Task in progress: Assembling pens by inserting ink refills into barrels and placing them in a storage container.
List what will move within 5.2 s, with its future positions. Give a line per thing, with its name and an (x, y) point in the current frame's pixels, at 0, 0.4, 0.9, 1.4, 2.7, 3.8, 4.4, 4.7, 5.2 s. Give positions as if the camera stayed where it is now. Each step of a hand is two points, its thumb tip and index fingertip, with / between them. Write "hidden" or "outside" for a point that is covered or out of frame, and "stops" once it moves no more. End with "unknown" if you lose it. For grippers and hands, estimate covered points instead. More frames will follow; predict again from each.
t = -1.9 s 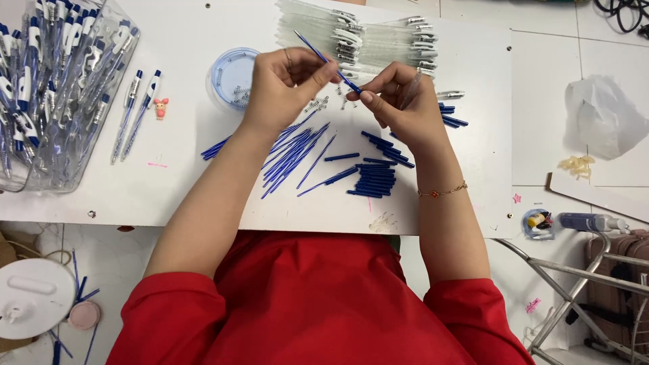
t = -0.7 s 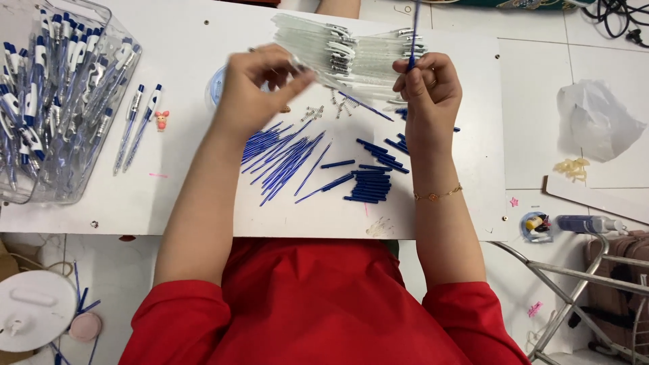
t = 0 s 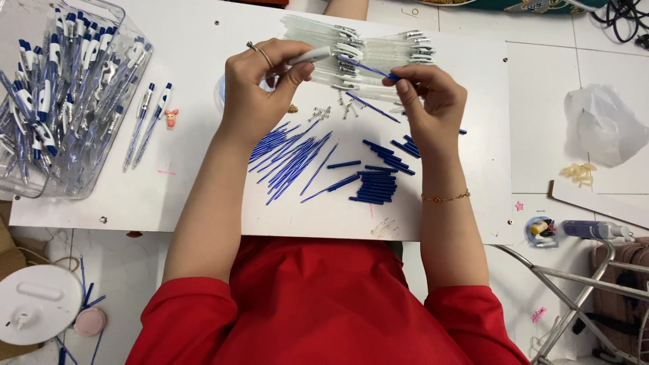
dark blue pen plunger tube: (396, 78) (411, 74) (412, 73) (408, 78) (410, 77) (376, 96) hidden hidden hidden
clear pen barrel with white clip: (299, 59) (303, 62) (303, 64) (308, 72) (308, 74) (336, 95) (341, 102) (352, 108) hidden
left hand: (317, 67)/(314, 54) (317, 68)/(318, 55) (317, 69)/(319, 58) (322, 77)/(326, 68) (316, 77)/(320, 71) (342, 98)/(344, 91) (348, 108)/(348, 97) (354, 111)/(357, 99) (310, 66)/(311, 74)
right hand: (393, 82)/(395, 73) (403, 75)/(402, 68) (402, 75)/(401, 68) (396, 79)/(394, 72) (399, 79)/(398, 72) (362, 91)/(360, 90) (370, 94)/(377, 74) (368, 101)/(382, 60) (416, 94)/(453, 45)

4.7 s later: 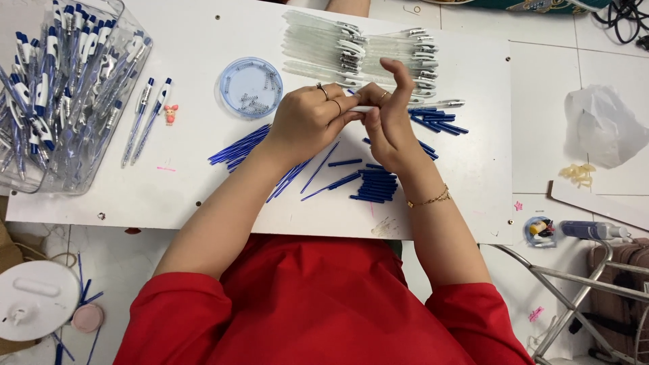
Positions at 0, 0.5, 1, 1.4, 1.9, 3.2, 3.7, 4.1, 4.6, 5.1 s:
dark blue pen plunger tube: hidden hidden hidden hidden hidden (377, 145) (377, 145) (377, 142) (375, 136) (362, 126)
left hand: (356, 111)/(360, 99) (313, 66)/(314, 74) (46, 50)/outside (321, 76)/(317, 55) (330, 107)/(327, 103) (311, 97)/(306, 94) (310, 104)/(305, 96) (318, 119)/(314, 111) (333, 120)/(333, 108) (367, 150)/(367, 135)
right hand: (371, 101)/(385, 60) (418, 95)/(456, 46) (405, 81)/(429, 45) (362, 112)/(360, 104) (367, 105)/(359, 99) (382, 105)/(370, 101) (388, 133)/(375, 129) (372, 149)/(374, 141) (368, 144)/(372, 138) (363, 132)/(368, 128)

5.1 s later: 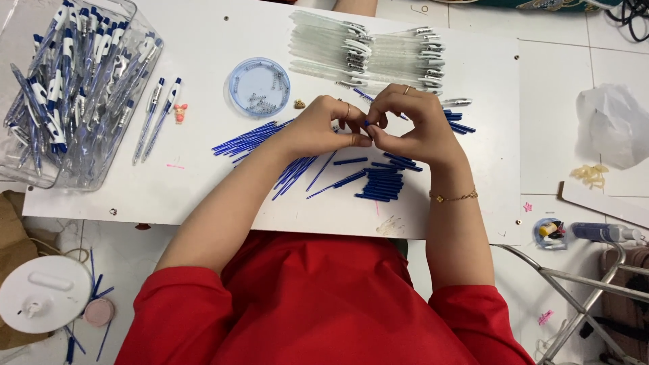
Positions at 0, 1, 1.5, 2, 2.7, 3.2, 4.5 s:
thin blue ink refill: (376, 102) (376, 102) (376, 102) (375, 113) (409, 71) (403, 74) (387, 73)
dark blue pen plunger tube: (366, 124) (358, 104) (333, 80) (327, 75) (346, 90) stops
left hand: (371, 148)/(371, 133) (362, 118)/(358, 113) (342, 90)/(340, 92) (337, 83)/(334, 89) (352, 104)/(351, 100) (355, 108)/(353, 105) (354, 107)/(351, 93)
right hand: (367, 130)/(371, 126) (365, 125)/(378, 134) (389, 115)/(393, 98) (396, 121)/(394, 120) (402, 72)/(401, 70) (395, 77)/(397, 72) (374, 89)/(379, 83)

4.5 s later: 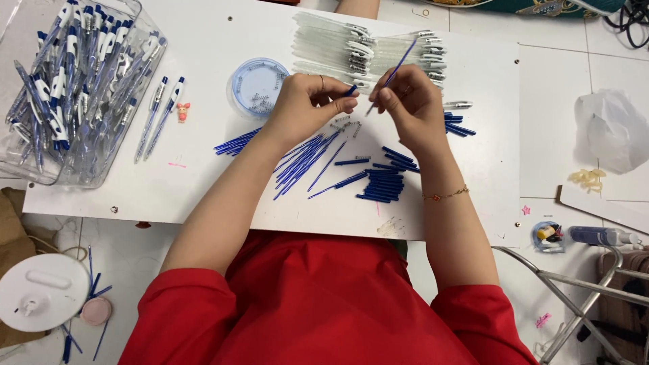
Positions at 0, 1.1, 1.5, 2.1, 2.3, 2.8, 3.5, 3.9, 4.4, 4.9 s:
thin blue ink refill: (392, 74) (377, 96) (383, 86) (372, 36) (382, 51) (389, 84) (387, 88) (389, 86) hidden hidden
dark blue pen plunger tube: (350, 92) (346, 98) (340, 92) (339, 65) (342, 76) (351, 96) (351, 98) (353, 97) hidden hidden
clear pen barrel with white clip: hidden hidden hidden hidden (419, 79) (477, 58) (467, 60) (425, 72) (388, 95) (322, 71)
left hand: (358, 107)/(355, 94) (351, 103)/(349, 96) (347, 101)/(349, 89) (342, 74)/(343, 71) (347, 82)/(346, 81) (354, 105)/(353, 99) (353, 108)/(353, 104) (354, 106)/(355, 102) (347, 83)/(357, 79) (334, 81)/(344, 61)
right hand: (378, 90)/(383, 84) (401, 94)/(382, 92) (436, 77)/(443, 28) (392, 100)/(388, 97) (431, 60)/(427, 57) (487, 54)/(489, 46) (477, 57)/(475, 47) (417, 71)/(429, 61) (370, 97)/(391, 92) (367, 104)/(387, 73)

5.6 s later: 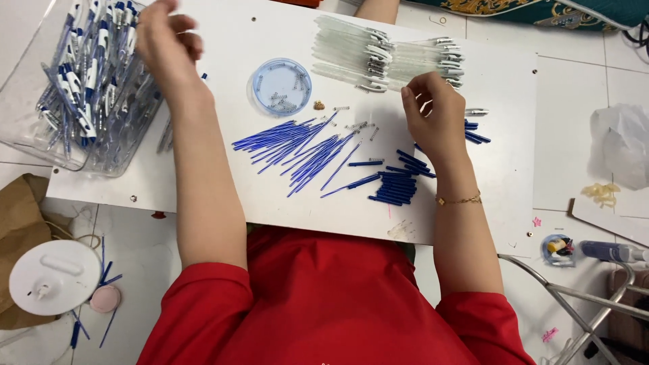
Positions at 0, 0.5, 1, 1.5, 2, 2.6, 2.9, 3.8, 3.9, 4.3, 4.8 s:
thin blue ink refill: hidden hidden hidden (333, 160) (427, 84) (410, 90) (410, 90) (378, 86) (378, 86) (380, 95) (377, 95)
dark blue pen plunger tube: hidden hidden hidden hidden hidden hidden hidden (454, 137) (454, 136) (413, 124) (425, 86)
left hand: (157, 10)/(179, 4) (344, 110)/(348, 99) (323, 100)/(339, 89) (313, 86)/(331, 74) (359, 97)/(360, 93) (364, 104)/(366, 96) (364, 106)/(366, 98) (349, 99)/(355, 95) stops
right hand: (405, 92)/(410, 92) (376, 106)/(363, 86) (379, 103)/(375, 99) (345, 148)/(342, 147) (409, 83)/(414, 82) (394, 92)/(401, 90) (393, 92)/(401, 91) (463, 136)/(466, 130) (458, 145)/(459, 132) (417, 129)/(417, 125) (420, 83)/(428, 67)

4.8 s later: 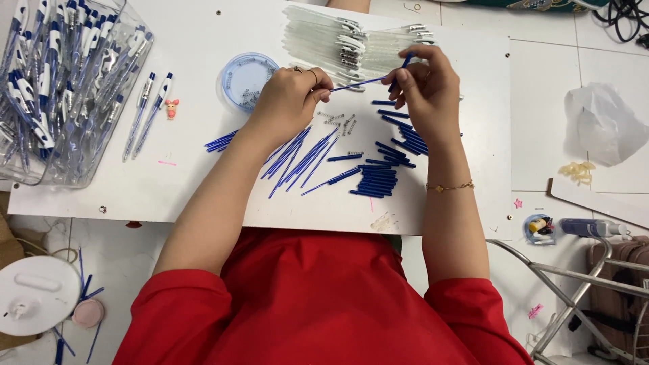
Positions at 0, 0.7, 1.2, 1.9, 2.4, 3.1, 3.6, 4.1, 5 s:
thin blue ink refill: (353, 85) (350, 80) (347, 82) (368, 64) (382, 51) (393, 61) (388, 64) (360, 78) hidden
dark blue pen plunger tube: (400, 74) (390, 74) (389, 77) (403, 69) (422, 64) (436, 71) (430, 73) (396, 82) (379, 92)
clear pen barrel with white clip: hidden (336, 82) (336, 82) (336, 82) (328, 86) (314, 52) (317, 53) (344, 76) (346, 89)
left hand: (323, 91)/(331, 90) (315, 82)/(320, 84) (316, 81)/(319, 83) (318, 53)/(326, 24) (317, 78)/(318, 75) (285, 40)/(291, 44) (290, 42)/(299, 45) (327, 68)/(332, 70) (338, 81)/(346, 76)
right hand: (395, 71)/(402, 54) (395, 71)/(384, 65) (395, 76)/(379, 75) (398, 72)/(393, 65) (408, 64)/(407, 58) (422, 71)/(421, 63) (418, 75)/(415, 66) (406, 65)/(393, 66) (376, 108)/(369, 56)

